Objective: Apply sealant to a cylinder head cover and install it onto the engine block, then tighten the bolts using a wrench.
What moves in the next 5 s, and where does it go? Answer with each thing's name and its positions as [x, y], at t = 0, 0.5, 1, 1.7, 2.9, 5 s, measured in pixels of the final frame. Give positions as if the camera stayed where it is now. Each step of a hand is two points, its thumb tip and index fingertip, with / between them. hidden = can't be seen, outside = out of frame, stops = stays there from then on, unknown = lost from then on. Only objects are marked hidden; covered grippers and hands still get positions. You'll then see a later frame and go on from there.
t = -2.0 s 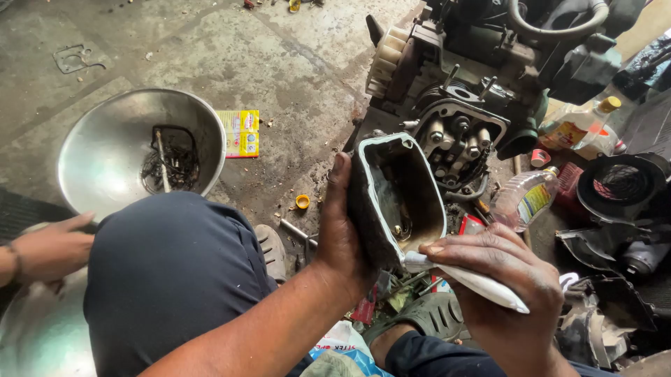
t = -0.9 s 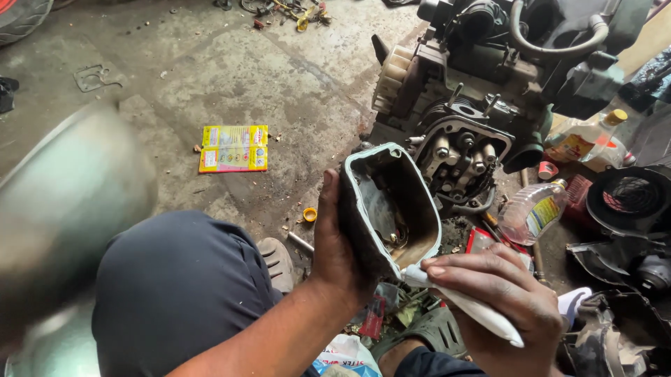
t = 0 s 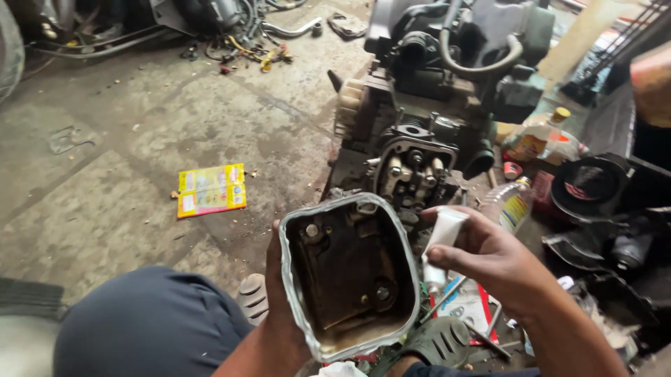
black cylinder head cover: [349, 275] [388, 307] [363, 282] [359, 279] [364, 278] hidden
white sealant tube: [441, 243] [416, 237] [455, 220] [420, 228] [422, 235] hidden
left hand: [276, 217]/[367, 212] [322, 239]/[405, 251] [289, 229]/[384, 228] [280, 238]/[376, 227] [292, 246]/[374, 234] unknown
right hand: [435, 250]/[425, 218] [426, 253]/[408, 241] [470, 225]/[456, 203] [433, 249]/[441, 233] [423, 236]/[423, 233] [392, 294]/[396, 291]

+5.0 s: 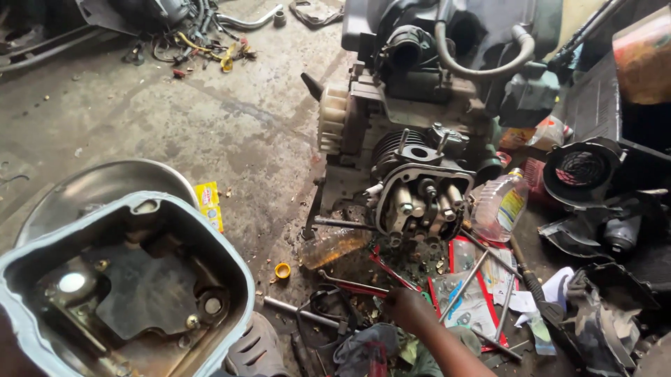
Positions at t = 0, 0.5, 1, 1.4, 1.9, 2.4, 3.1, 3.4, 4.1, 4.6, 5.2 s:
black cylinder head cover: hidden hidden [209, 296] [207, 324] [351, 322] [380, 343] [395, 347] [393, 343] [391, 342] [389, 337] [430, 372]
black rubber cover gasket: [327, 312] [327, 312] [335, 312] [341, 313] [480, 310] [462, 305] [450, 319] [466, 338] [416, 334] [413, 326] outside
right hand: [384, 307]/[388, 302] [354, 314]/[353, 302] [317, 296]/[315, 284] [358, 303]/[357, 283] [566, 313]/[532, 276] [530, 341]/[522, 314] [507, 356]/[497, 329] [513, 375]/[511, 346] outside/[438, 334] outside/[421, 328] [457, 346]/[446, 327]

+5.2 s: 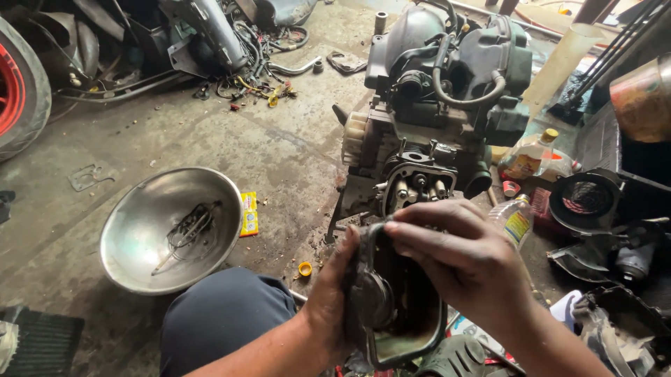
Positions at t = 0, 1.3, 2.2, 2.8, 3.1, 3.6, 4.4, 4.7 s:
black cylinder head cover: [396, 293] [401, 293] [372, 257] [388, 264] [407, 270] [410, 274] [380, 277] [378, 264]
black rubber cover gasket: [401, 295] [404, 294] [374, 257] [392, 267] [411, 270] [417, 274] [383, 278] [381, 265]
left hand: [344, 226]/[400, 244] [353, 219]/[421, 241] [346, 216]/[393, 213] [356, 221]/[403, 220] [352, 211]/[416, 229] [361, 214]/[421, 230] [336, 220]/[379, 231] [329, 207]/[377, 219]
right hand: [404, 252]/[389, 225] [408, 300]/[376, 190] [359, 321]/[377, 201] [393, 314]/[389, 199] [558, 247]/[458, 167] [439, 284]/[435, 202] [426, 333]/[440, 249] [447, 319]/[446, 251]

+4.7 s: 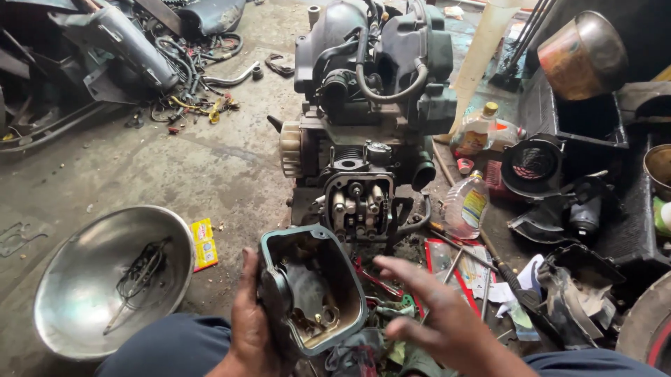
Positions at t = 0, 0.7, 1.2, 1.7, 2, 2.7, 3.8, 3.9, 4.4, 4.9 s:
black cylinder head cover: [311, 290] [312, 319] [322, 269] [337, 267] [353, 251] [339, 221] [344, 218] [345, 217] [364, 220] [363, 227]
black rubber cover gasket: [315, 290] [317, 319] [315, 270] hidden hidden hidden hidden hidden hidden hidden
left hand: [246, 243]/[305, 241] [248, 269]/[287, 260] [249, 234]/[304, 234] [333, 285]/[294, 249] [369, 302]/[289, 249] [355, 247]/[308, 217] [358, 244]/[298, 202] [362, 245]/[305, 198] [364, 240]/[313, 198] [360, 240]/[316, 199]

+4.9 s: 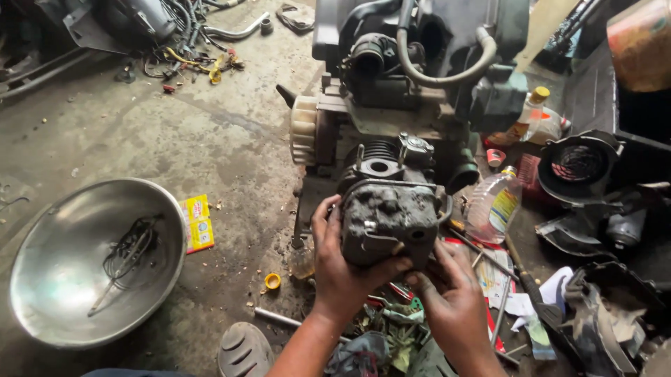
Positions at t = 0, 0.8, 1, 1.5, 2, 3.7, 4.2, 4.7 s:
black cylinder head cover: [389, 223] [384, 203] [380, 204] [394, 201] [415, 209] [438, 233] stops
steel bowl of small parts: [99, 262] [99, 262] [99, 262] [99, 262] [83, 287] [146, 310] stops
left hand: [409, 262]/[353, 199] [418, 264]/[370, 210] [421, 264]/[372, 209] [425, 266]/[369, 207] [196, 272]/[183, 236] [179, 307]/[180, 296] [181, 299]/[175, 292] [157, 229]/[165, 206]
right hand: [413, 276]/[425, 236] [417, 270]/[431, 231] [417, 270]/[434, 231] [412, 273]/[451, 222] [410, 272]/[447, 223] unknown

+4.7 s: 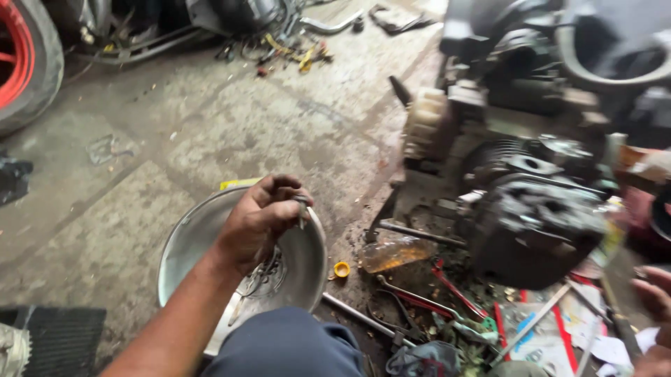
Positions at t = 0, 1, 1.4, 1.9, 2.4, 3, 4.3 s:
black cylinder head cover: [537, 232] [486, 203] [487, 202] [467, 198] [470, 210] [487, 204] [492, 205]
metal cover bolt: [302, 213] [624, 258] [579, 263] [581, 259] [579, 265] [623, 245] [625, 243]
left hand: [286, 202]/[292, 182] [542, 294]/[482, 160] [543, 292]/[468, 160] [565, 246]/[455, 224] [568, 235]/[537, 230] [562, 228]/[511, 226] [569, 230]/[517, 225]
right hand: [666, 295]/[648, 275] [613, 278]/[626, 262] [584, 278]/[588, 268] [580, 276]/[587, 265] [571, 278]/[583, 267] [626, 267]/[640, 245] [608, 249]/[659, 230]

